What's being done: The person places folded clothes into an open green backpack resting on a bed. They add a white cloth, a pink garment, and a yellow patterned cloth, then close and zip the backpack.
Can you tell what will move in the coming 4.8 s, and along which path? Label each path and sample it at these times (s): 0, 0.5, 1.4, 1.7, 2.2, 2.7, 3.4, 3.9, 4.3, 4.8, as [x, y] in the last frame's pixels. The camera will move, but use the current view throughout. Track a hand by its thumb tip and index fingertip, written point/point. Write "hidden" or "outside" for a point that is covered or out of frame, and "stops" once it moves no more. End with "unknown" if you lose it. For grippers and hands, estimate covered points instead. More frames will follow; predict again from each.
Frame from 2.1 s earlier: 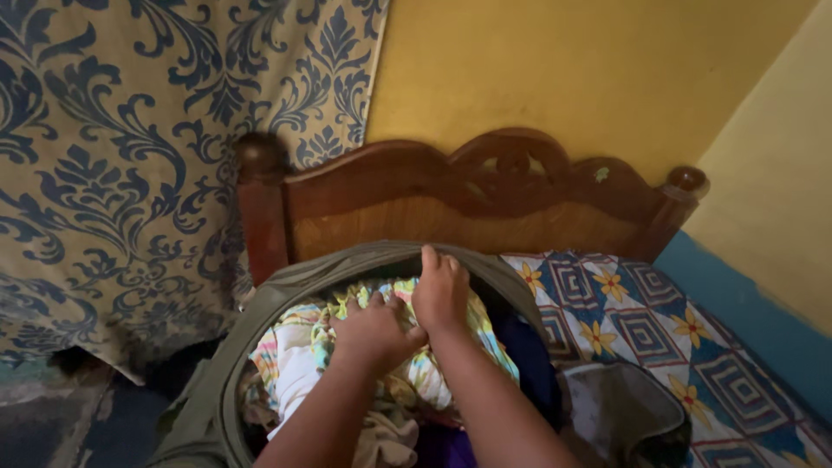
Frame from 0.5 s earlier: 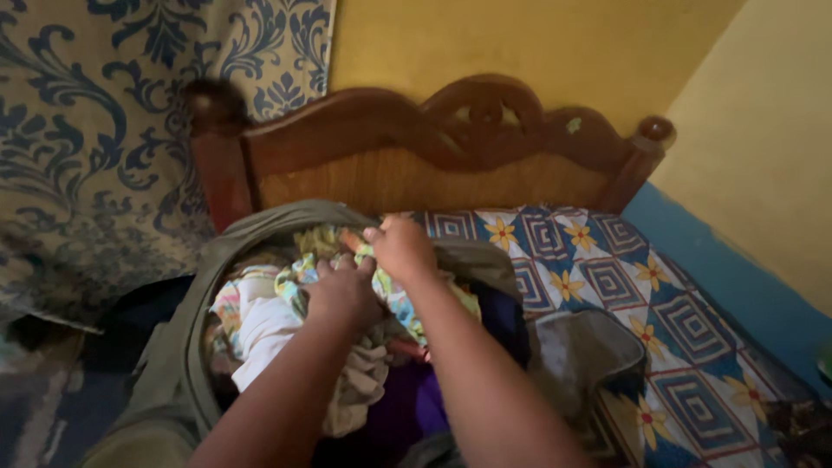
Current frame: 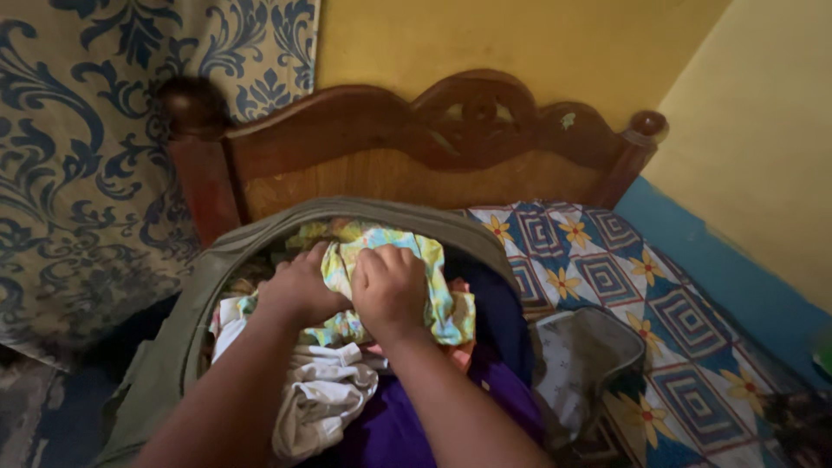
olive green backpack: [331, 358] [331, 358] [331, 358] [331, 358] [331, 358] [345, 428] outside outside outside [343, 463]
yellow patterned cloth: [383, 283] [370, 301] [360, 304] [366, 316] [385, 303] [396, 297] stops
left hand: [355, 309]/[322, 242] [370, 309]/[360, 252] [366, 306]/[346, 249] [365, 309]/[349, 259] [363, 319]/[340, 266] [468, 420]/[434, 402] [440, 403]/[403, 390] [438, 391]/[409, 383] [436, 379]/[404, 370] [474, 399]/[452, 382]
right hand: [362, 262]/[363, 259] [387, 266]/[389, 251] [382, 265]/[387, 252] [381, 271]/[389, 255] [424, 270]/[417, 257] [536, 345]/[525, 346] [495, 374]/[471, 343] [495, 357]/[487, 342] [504, 367]/[494, 375] [493, 358]/[482, 359]

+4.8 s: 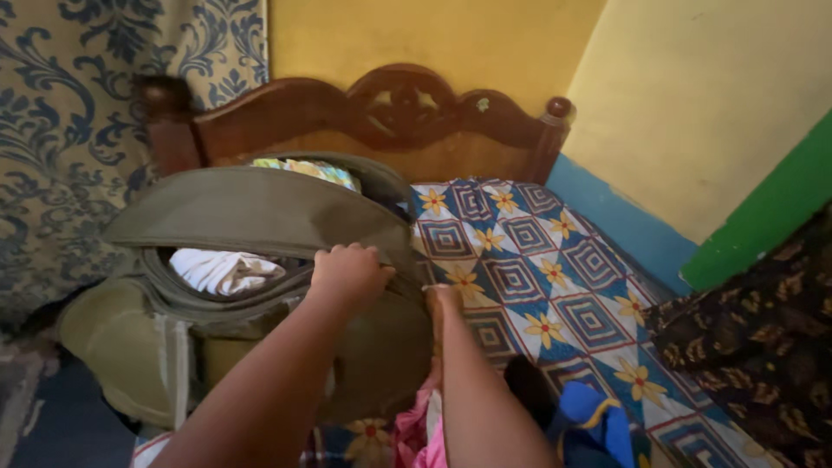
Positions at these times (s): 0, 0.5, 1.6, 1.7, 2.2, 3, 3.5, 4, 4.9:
olive green backpack: [266, 292] [253, 293] [278, 284] [280, 280] [274, 262] [266, 261] [269, 257] [263, 263] [270, 264]
left hand: [378, 270]/[365, 262] [330, 267]/[326, 258] [184, 246]/[196, 241] [170, 241]/[174, 232] [197, 188]/[203, 184] [329, 216]/[309, 182] [330, 207]/[310, 176] [331, 211]/[308, 187] [331, 213]/[309, 186]
right hand: [429, 281]/[422, 284] [372, 233]/[365, 226] [200, 195]/[193, 207] [185, 197]/[180, 209] [239, 142]/[239, 142] [342, 172]/[344, 166] [335, 188]/[337, 183] [368, 187]/[362, 184] [443, 229]/[443, 225]

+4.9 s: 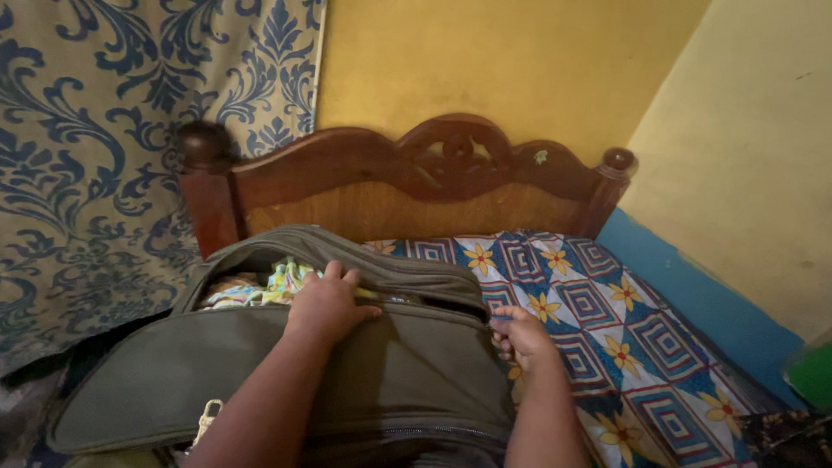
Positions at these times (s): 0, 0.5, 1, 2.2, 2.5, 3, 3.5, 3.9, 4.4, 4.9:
olive green backpack: [299, 364] [285, 363] [296, 367] [312, 353] [330, 338] [338, 346] [335, 342] [334, 343] [329, 340] [329, 327]
left hand: [378, 316]/[353, 278] [376, 312]/[346, 276] [354, 301]/[326, 274] [324, 279]/[320, 262] [284, 263]/[295, 246] [268, 279]/[277, 274] [269, 289]/[268, 282] [262, 272]/[252, 275] [227, 273]/[207, 280] [219, 282]/[210, 299]
right hand: [496, 323]/[496, 317] [431, 280]/[427, 269] [368, 259]/[368, 253] [364, 272]/[365, 265] [338, 259]/[341, 252] [287, 251]/[286, 244] [233, 248]/[250, 254] [259, 267]/[261, 261] [263, 276]/[261, 267] [257, 276]/[257, 273]

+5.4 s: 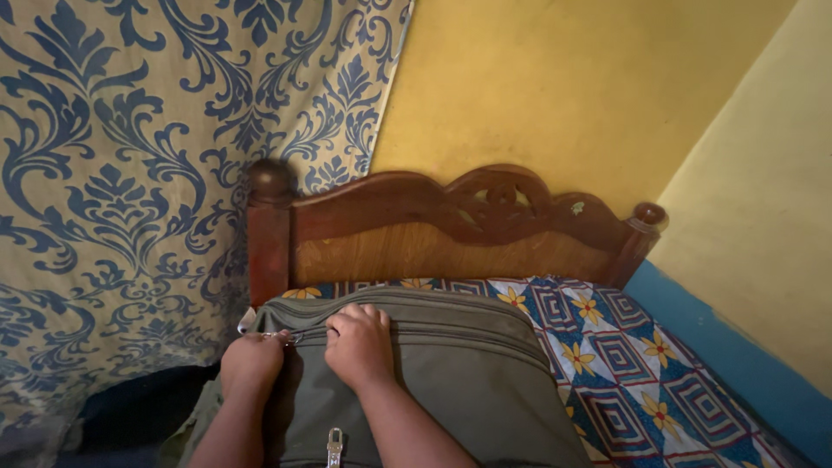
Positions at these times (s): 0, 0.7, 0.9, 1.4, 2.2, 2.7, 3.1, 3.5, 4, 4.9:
olive green backpack: [397, 390] [392, 393] [393, 400] [391, 429] [401, 415] [400, 422] [396, 445] [398, 460] [399, 464] outside
left hand: [282, 331]/[267, 344] [282, 333]/[271, 346] [284, 334]/[268, 344] [290, 328]/[274, 337] [292, 314]/[272, 319] [279, 351]/[268, 363] [271, 388]/[277, 373] [301, 439]/[305, 425] [306, 394]/[291, 413] [261, 422]/[278, 391]
right hand: [330, 330]/[329, 327] [328, 331]/[326, 327] [328, 332]/[328, 329] [333, 329]/[332, 328] [307, 333]/[312, 323] [310, 336]/[311, 326] [351, 401]/[330, 384] [366, 440]/[367, 424] [370, 437]/[391, 437] [331, 416]/[344, 432]

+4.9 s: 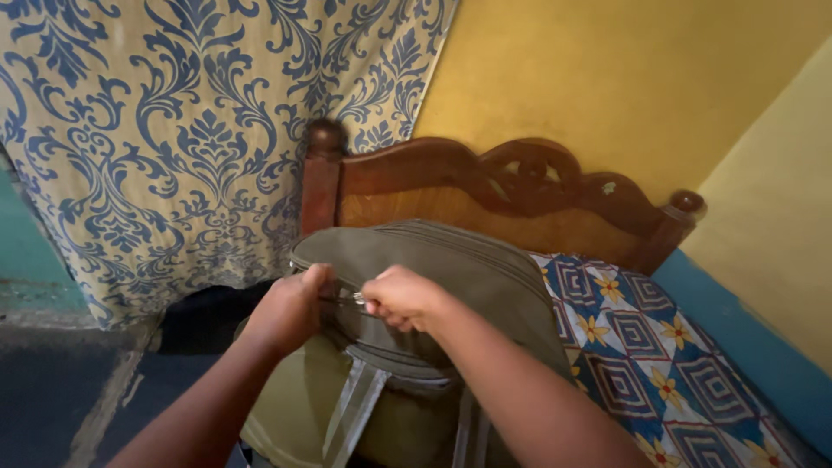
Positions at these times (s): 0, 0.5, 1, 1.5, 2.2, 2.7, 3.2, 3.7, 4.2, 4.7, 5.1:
olive green backpack: [403, 358] [418, 344] [420, 355] [411, 358] [409, 358] [426, 365] [429, 368] [423, 366] [423, 352] [416, 340] [420, 340]
left hand: [316, 294]/[329, 274] [306, 296]/[304, 279] [301, 282]/[304, 278] [283, 290]/[277, 281] [293, 304]/[298, 293] [318, 308]/[310, 313] [320, 314]/[313, 315] [328, 311]/[317, 320] [304, 264]/[304, 260] [352, 235]/[347, 245] [361, 258]/[346, 260]
right hand: [366, 296]/[374, 308] [293, 276]/[298, 289] [290, 264]/[308, 261] [290, 295]/[292, 284] [292, 281]/[296, 271] [293, 283]/[294, 278] [299, 297]/[295, 289] [297, 278]/[295, 276] [362, 254]/[356, 240] [355, 252]/[350, 255] [363, 250]/[361, 240]

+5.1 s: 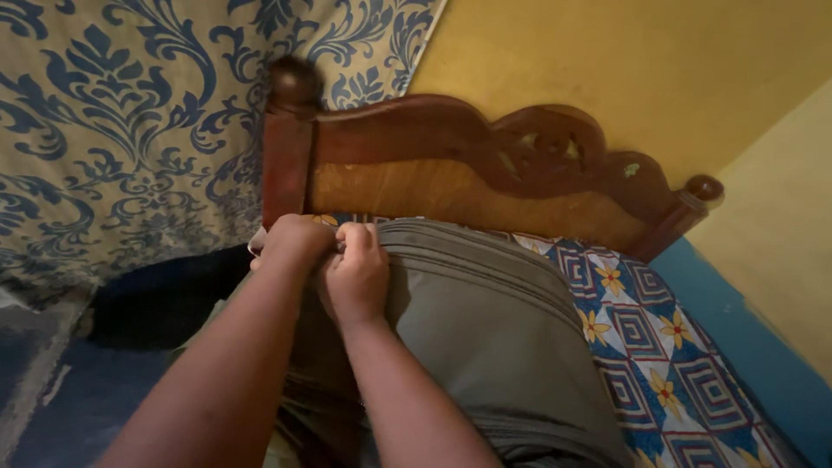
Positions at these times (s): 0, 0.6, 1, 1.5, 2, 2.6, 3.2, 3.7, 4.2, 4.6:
left hand: [338, 245]/[317, 244] [312, 234]/[299, 246] [319, 232]/[308, 229] [312, 247]/[313, 244] [337, 207]/[316, 214] [333, 220]/[319, 234] [333, 230]/[308, 237] [327, 230]/[314, 234] [326, 268]/[312, 255] [309, 213]/[304, 239]
right hand: [343, 245]/[341, 234] [325, 260]/[344, 245] [338, 260]/[348, 239] [385, 250]/[377, 232] [346, 237]/[359, 228] [347, 248]/[361, 240] [343, 264]/[352, 242] [345, 214]/[349, 218] [435, 227]/[429, 215] [380, 196]/[370, 191]

